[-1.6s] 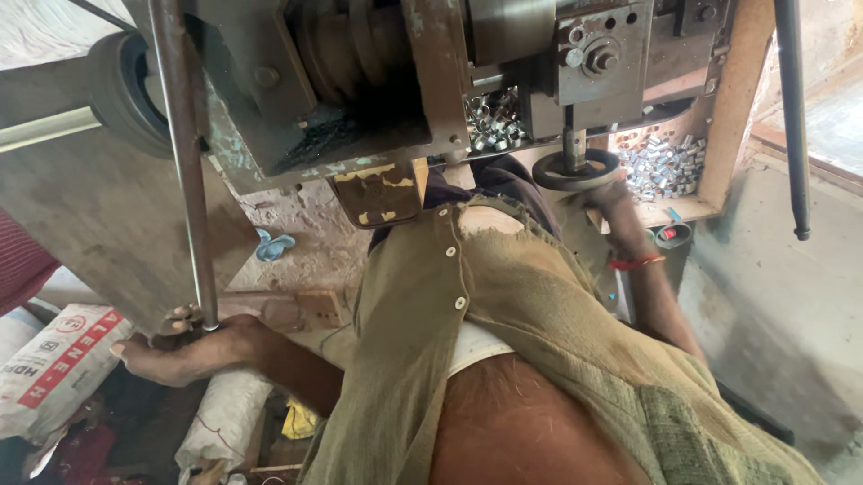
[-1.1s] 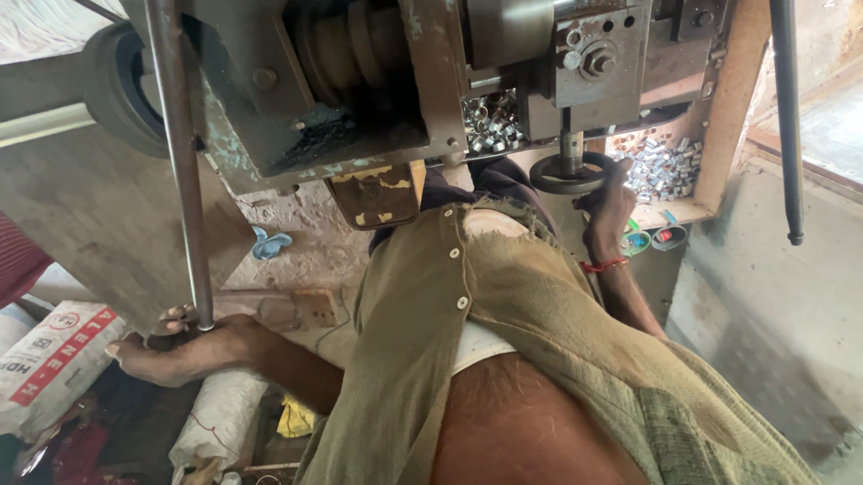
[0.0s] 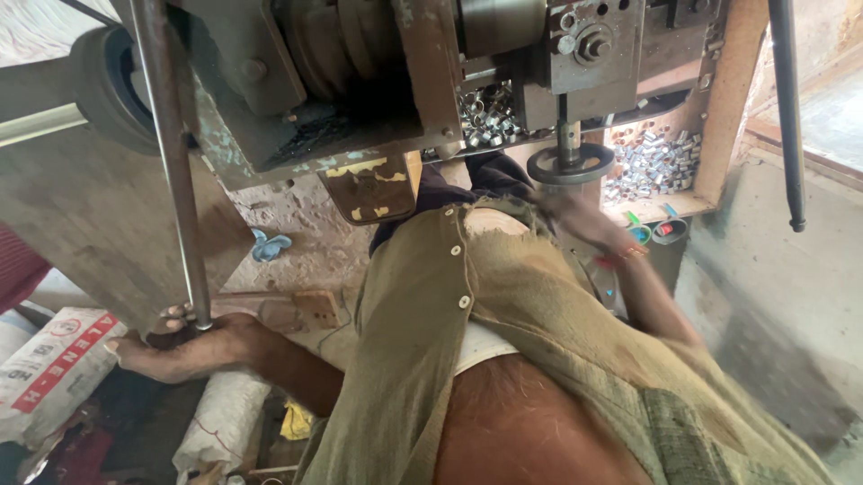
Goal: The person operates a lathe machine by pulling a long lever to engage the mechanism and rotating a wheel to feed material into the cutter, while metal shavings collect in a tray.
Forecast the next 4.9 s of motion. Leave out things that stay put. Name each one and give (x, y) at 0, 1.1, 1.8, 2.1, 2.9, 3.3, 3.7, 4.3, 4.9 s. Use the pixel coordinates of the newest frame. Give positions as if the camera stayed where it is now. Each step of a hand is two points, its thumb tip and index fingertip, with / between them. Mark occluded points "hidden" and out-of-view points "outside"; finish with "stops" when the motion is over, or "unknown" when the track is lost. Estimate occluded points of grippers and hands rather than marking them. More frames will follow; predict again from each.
left hand: (134, 352)/(129, 321) (140, 343)/(124, 326) (129, 350)/(131, 316) (131, 354)/(126, 321) (124, 353)/(132, 329) (130, 354)/(134, 323) (134, 355)/(131, 324) (133, 353)/(108, 332) (134, 339)/(134, 327)
right hand: (558, 198)/(541, 193) (627, 157)/(589, 154) (540, 172)/(542, 182) (568, 193)/(561, 188) (551, 178)/(547, 166) (639, 154)/(593, 154) (630, 158)/(585, 178) (535, 190)/(537, 193) (576, 179)/(564, 169)

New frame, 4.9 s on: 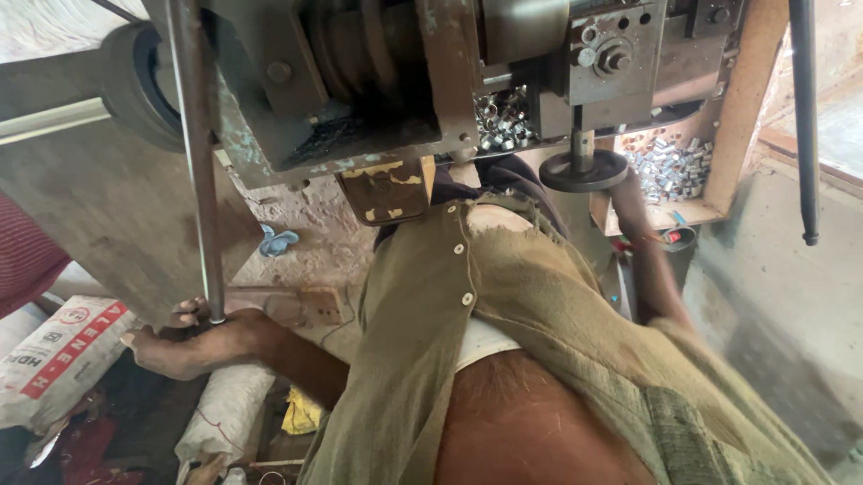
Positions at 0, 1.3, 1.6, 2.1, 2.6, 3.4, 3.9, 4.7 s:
left hand: (147, 332)/(146, 320) (141, 341)/(125, 317) (180, 330)/(151, 327) (140, 342)/(141, 318) (137, 350)/(137, 318) (142, 351)/(143, 313) (154, 342)/(150, 317) (129, 349)/(148, 322)
right hand: (586, 179)/(573, 170) (597, 180)/(587, 177) (557, 174)/(551, 171) (590, 174)/(582, 165) (640, 162)/(596, 159) (591, 177)/(583, 171) (562, 173)/(555, 168) (635, 164)/(591, 170)

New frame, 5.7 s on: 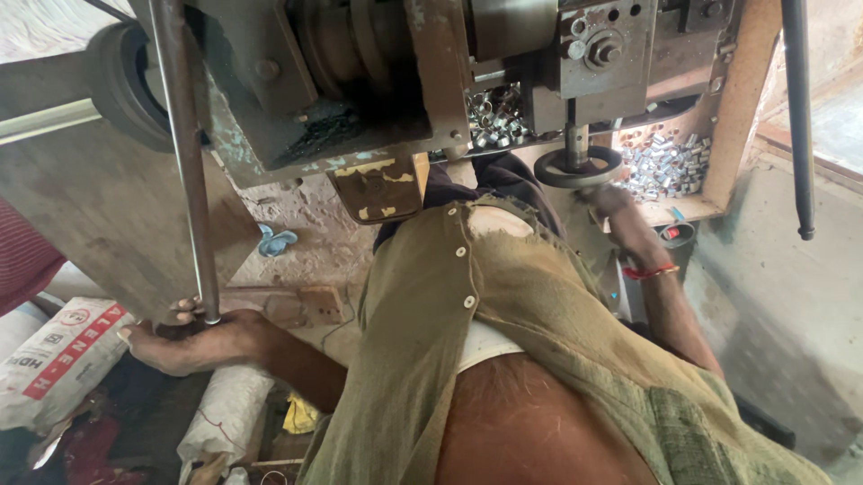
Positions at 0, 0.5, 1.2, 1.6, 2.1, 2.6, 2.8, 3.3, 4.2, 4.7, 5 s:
left hand: (153, 344)/(137, 313) (136, 343)/(149, 313) (131, 343)/(148, 321) (137, 347)/(149, 321) (148, 340)/(150, 313) (155, 335)/(147, 320) (145, 346)/(151, 318) (138, 346)/(145, 317) (142, 340)/(143, 312) (143, 344)/(149, 321) (138, 345)/(150, 320)
right hand: (586, 193)/(570, 191) (543, 181)/(545, 179) (638, 160)/(593, 169) (647, 158)/(608, 182) (597, 190)/(582, 186) (541, 184)/(543, 181) (597, 180)/(584, 169) (640, 157)/(596, 157) (593, 184)/(580, 184) (541, 181)/(544, 180) (581, 173)/(573, 165)

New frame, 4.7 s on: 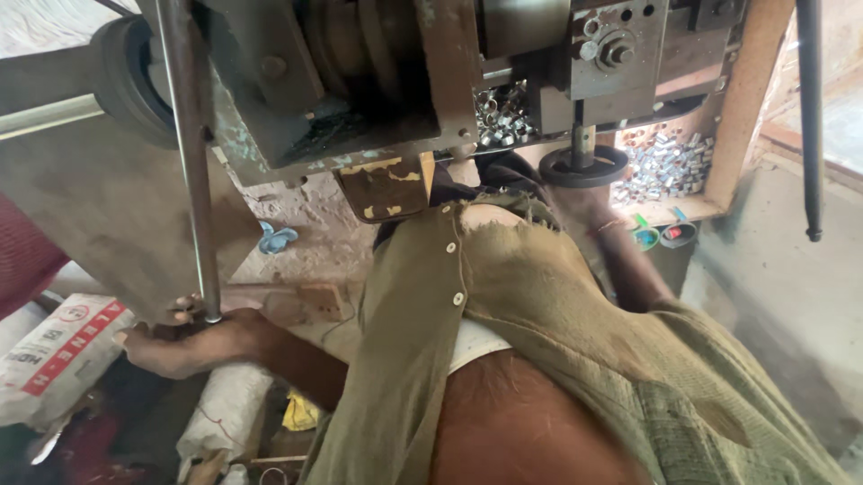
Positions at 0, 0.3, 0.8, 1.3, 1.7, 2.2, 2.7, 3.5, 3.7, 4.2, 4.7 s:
right hand: (544, 182)/(548, 181) (586, 174)/(577, 167) (650, 159)/(602, 159) (564, 182)/(552, 184) (571, 197)/(565, 184) (561, 190)/(552, 196) (610, 173)/(582, 189) (544, 177)/(549, 179) (600, 173)/(588, 169) (564, 175)/(558, 169) (555, 191)/(554, 175)

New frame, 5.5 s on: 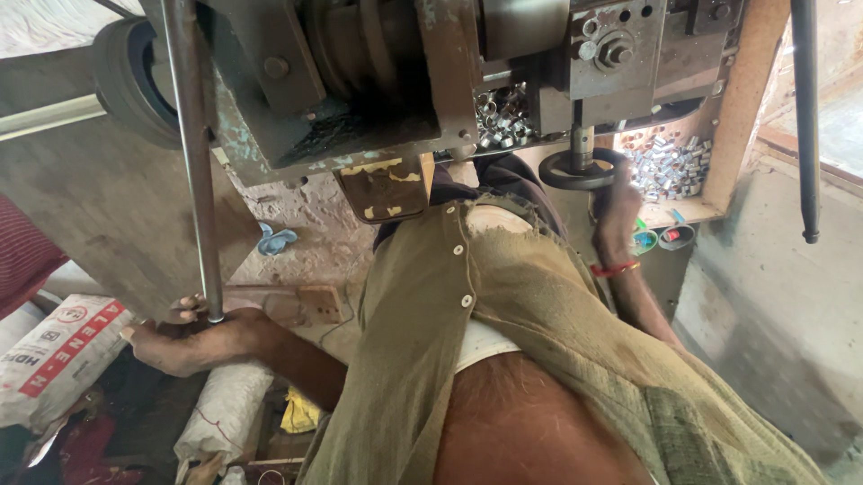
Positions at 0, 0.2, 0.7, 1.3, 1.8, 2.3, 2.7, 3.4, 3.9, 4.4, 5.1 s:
left hand: (157, 343)/(135, 316) (144, 346)/(143, 312) (169, 324)/(152, 313) (141, 344)/(143, 313) (146, 345)/(146, 313) (156, 349)/(151, 308) (150, 343)/(149, 314) (146, 332)/(123, 329) (140, 336)/(132, 317) (168, 338)/(138, 315) (165, 322)/(157, 324)
right hand: (629, 164)/(596, 171) (548, 174)/(551, 175) (555, 173)/(558, 171) (562, 183)/(559, 170) (657, 152)/(604, 155) (548, 169)/(543, 175) (547, 182)/(544, 186) (552, 183)/(553, 175) (658, 156)/(603, 159) (557, 176)/(551, 186) (568, 173)/(558, 166)

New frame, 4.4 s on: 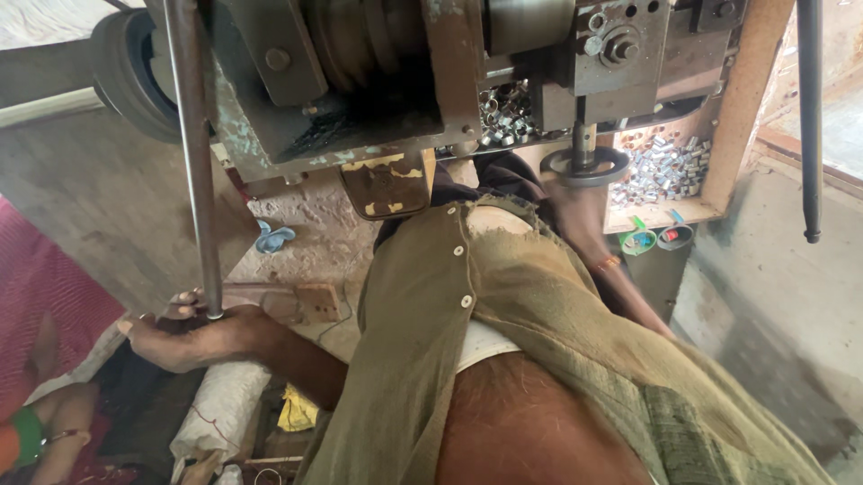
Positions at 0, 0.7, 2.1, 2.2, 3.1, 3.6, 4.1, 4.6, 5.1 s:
long steel lever: (198, 154) (196, 149) (195, 148) (190, 147) (191, 152) (190, 147) (194, 149) (184, 143) (190, 143)
left hand: (156, 335)/(125, 311) (152, 319)/(144, 320) (130, 337)/(133, 304) (126, 339)/(131, 305) (149, 323)/(127, 319) (131, 335)/(128, 307) (144, 334)/(132, 312) (140, 332)/(129, 309) (144, 317)/(134, 308)
right hand: (552, 172)/(545, 182) (562, 169)/(553, 162) (547, 172)/(546, 173) (549, 165)/(549, 165) (591, 178)/(578, 159) (644, 156)/(596, 151) (587, 176)/(574, 181) (550, 185)/(543, 185) (567, 184)/(569, 166)

